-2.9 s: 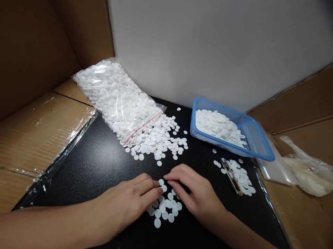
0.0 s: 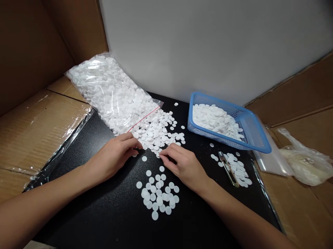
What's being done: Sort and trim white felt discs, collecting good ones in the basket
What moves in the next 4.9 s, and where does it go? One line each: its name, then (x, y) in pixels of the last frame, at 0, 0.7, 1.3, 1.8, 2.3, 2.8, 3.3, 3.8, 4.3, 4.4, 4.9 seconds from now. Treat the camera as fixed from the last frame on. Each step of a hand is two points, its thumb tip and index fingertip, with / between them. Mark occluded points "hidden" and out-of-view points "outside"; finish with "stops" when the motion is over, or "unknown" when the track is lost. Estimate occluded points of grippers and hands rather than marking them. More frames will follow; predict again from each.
metal thread snips: (228, 169) (228, 169) (228, 169) (228, 169) (228, 169) (228, 169) (228, 169) (228, 169) (228, 169) (228, 169) (231, 156)
white felt disc: hidden hidden (134, 155) (134, 156) (150, 169) (150, 167) hidden hidden hidden hidden hidden
left hand: (138, 148)/(141, 151) (151, 162)/(151, 165) (132, 147)/(139, 150) (131, 154)/(132, 155) (151, 164)/(148, 166) (146, 158)/(153, 161) (154, 178)/(162, 180) (151, 155)/(153, 156) (155, 155)/(155, 157) (156, 157)/(156, 160) (199, 158)/(197, 153)
right hand: (163, 154)/(159, 159) (165, 155)/(160, 158) (170, 156)/(156, 159) (167, 168)/(145, 168) (160, 153)/(154, 149) (161, 153)/(160, 157) (166, 154)/(158, 151) (175, 164)/(170, 161) (174, 171)/(169, 172) (184, 169)/(178, 168) (225, 158)/(227, 156)

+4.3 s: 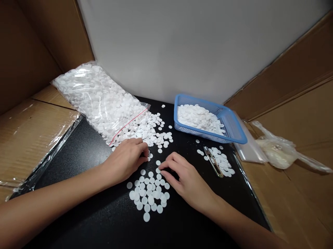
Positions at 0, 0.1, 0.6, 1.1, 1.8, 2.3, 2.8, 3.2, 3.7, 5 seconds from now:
metal thread snips: (213, 161) (213, 161) (215, 152) (227, 152) (196, 155) (194, 157) (194, 158) (201, 153) (208, 148) (197, 153)
white felt disc: hidden hidden (179, 155) (184, 150) (184, 152) (186, 157) (187, 157) hidden hidden hidden
left hand: (145, 157)/(145, 158) (145, 158)/(145, 161) (182, 155)/(181, 150) (183, 149)/(185, 150) (185, 152)/(189, 151) (190, 158)/(193, 161) (192, 158)/(194, 161) (179, 187)/(173, 196) unknown
right hand: (163, 170)/(158, 171) (172, 167)/(167, 167) (210, 154)/(212, 151) (224, 148)/(231, 156) (199, 158)/(190, 145) (197, 160)/(188, 148) (198, 160)/(187, 149) (216, 152)/(205, 134) (207, 151)/(201, 139) (200, 161)/(190, 144)

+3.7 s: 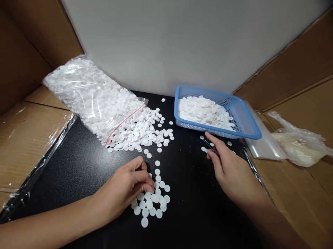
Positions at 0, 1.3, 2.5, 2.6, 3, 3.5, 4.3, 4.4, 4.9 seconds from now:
metal thread snips: (211, 147) (199, 158) hidden hidden (212, 152) (210, 156) (194, 160) (201, 167) (201, 167)
white felt disc: hidden (183, 156) (184, 162) (183, 161) (183, 160) (183, 163) hidden hidden hidden
right hand: (210, 150)/(203, 136) (201, 165)/(189, 146) (202, 165)/(189, 151) (206, 161)/(193, 146) (212, 156)/(204, 138) (205, 158)/(198, 142) (195, 162)/(186, 147) (193, 163)/(187, 151) (193, 163)/(198, 173)

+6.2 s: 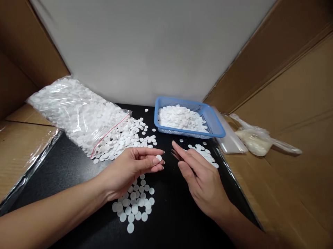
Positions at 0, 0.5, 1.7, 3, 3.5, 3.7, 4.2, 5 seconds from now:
metal thread snips: (177, 156) (177, 155) (191, 156) (167, 168) (167, 168) (167, 168) (167, 168) hidden
white felt disc: (159, 158) (167, 153) (158, 172) hidden hidden hidden hidden hidden
white felt disc: hidden hidden hidden (144, 159) (144, 159) (144, 159) (141, 162) (139, 165)
left hand: (163, 160)/(163, 154) (168, 154)/(171, 153) (156, 170)/(162, 176) (143, 199)/(154, 179) (123, 160)/(126, 162) (125, 161)/(124, 163) (127, 170)/(130, 173) (133, 175)/(131, 182)
right hand: (179, 161)/(170, 146) (185, 160)/(173, 146) (186, 153)/(184, 159) (147, 193)/(140, 200) (178, 148)/(179, 155) (149, 161)/(150, 163) (144, 162)/(144, 168) (139, 163)/(141, 162)

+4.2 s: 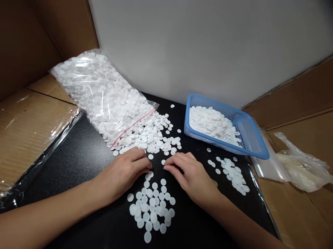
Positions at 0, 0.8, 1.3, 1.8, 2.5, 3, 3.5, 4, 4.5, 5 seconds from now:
metal thread snips: (212, 182) hidden hidden (202, 173) (219, 160) (229, 180) (220, 179) (204, 173) (202, 177) (202, 178)
white felt disc: (163, 162) (165, 166) (177, 181) (197, 171) (189, 168) (198, 177) (199, 178) (197, 176) (202, 179) (202, 180)
left hand: (148, 168)/(151, 172) (154, 175)/(150, 181) (156, 180)/(159, 188) (211, 175)/(199, 184) (197, 167)/(194, 177) (210, 179)/(203, 190) (211, 180)/(200, 181) (205, 175)/(200, 178) (215, 180)/(204, 182) (216, 183)/(205, 183)
right hand: (168, 163)/(167, 169) (165, 164)/(167, 163) (178, 180)/(180, 172) (205, 170)/(206, 177) (228, 165)/(215, 158) (207, 174)/(203, 172) (205, 172)/(201, 179) (212, 180)/(198, 160) (212, 182)/(197, 165) (213, 183)/(195, 166)

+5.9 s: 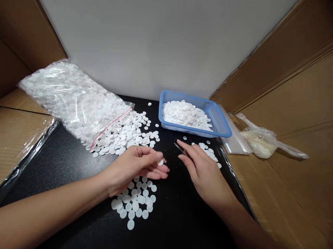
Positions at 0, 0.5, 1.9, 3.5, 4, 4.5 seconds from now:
metal thread snips: (182, 150) (170, 153) (198, 152) (210, 146) (191, 176) outside
left hand: (163, 151)/(164, 164) (145, 186)/(140, 191) (152, 180)/(155, 184) (135, 166)/(140, 170) (118, 138)/(118, 139) (125, 141)/(123, 144)
right hand: (180, 153)/(173, 143) (176, 150)/(168, 144) (192, 158)/(192, 155) (196, 143)/(194, 140) (174, 178)/(169, 178) outside

